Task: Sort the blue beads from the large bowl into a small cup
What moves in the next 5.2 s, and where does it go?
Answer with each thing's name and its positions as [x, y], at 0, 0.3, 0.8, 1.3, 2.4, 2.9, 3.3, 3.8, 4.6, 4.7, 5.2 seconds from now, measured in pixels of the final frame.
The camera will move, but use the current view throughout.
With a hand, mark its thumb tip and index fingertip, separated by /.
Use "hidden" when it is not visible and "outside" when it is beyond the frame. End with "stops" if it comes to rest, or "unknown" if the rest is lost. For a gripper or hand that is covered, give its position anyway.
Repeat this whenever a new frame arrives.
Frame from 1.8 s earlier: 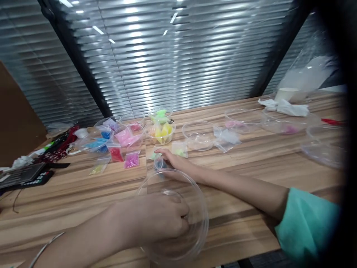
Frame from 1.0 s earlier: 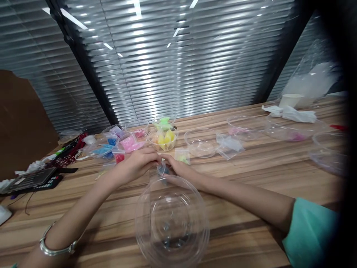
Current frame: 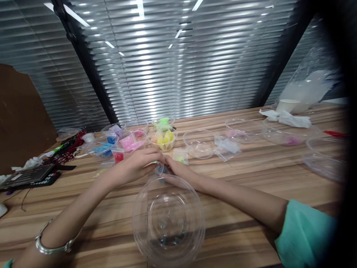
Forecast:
small clear bag of blue beads: [161, 169] [161, 170] [161, 170] [163, 171] [161, 168] [157, 162] [155, 163] [163, 169] stops
left hand: [158, 164]/[165, 166] [158, 166]/[163, 167] [158, 167]/[163, 169] [161, 176]/[163, 171] [157, 167]/[162, 156] [150, 158]/[160, 151] [148, 158]/[159, 153] [156, 164]/[170, 158] [166, 215]/[169, 233] [165, 213]/[169, 230] [165, 206]/[166, 218]
right hand: [160, 177]/[156, 160] [160, 178]/[156, 162] [161, 177]/[155, 160] [160, 177]/[154, 160] [159, 182]/[156, 150] [162, 164]/[156, 161] [163, 163]/[157, 165] [169, 158]/[155, 160] [163, 168]/[155, 161] stops

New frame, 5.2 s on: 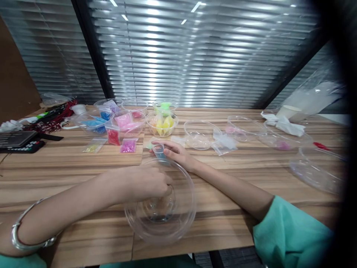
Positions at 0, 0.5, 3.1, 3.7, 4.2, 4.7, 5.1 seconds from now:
right hand: [162, 150]/[152, 143] [164, 148]/[153, 141] [163, 150]/[152, 143] [162, 150]/[152, 143] [163, 151]/[152, 144] [167, 143]/[152, 140] [168, 143]/[151, 137]

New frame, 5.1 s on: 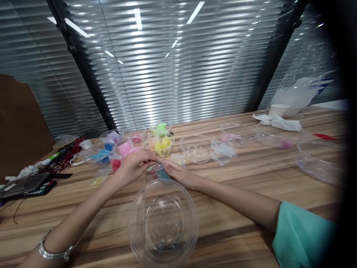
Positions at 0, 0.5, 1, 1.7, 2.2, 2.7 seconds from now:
left hand: [155, 162]/[161, 161] [155, 163]/[158, 163] [155, 163]/[160, 163] [160, 172]/[165, 171] [170, 225]/[173, 237] unknown

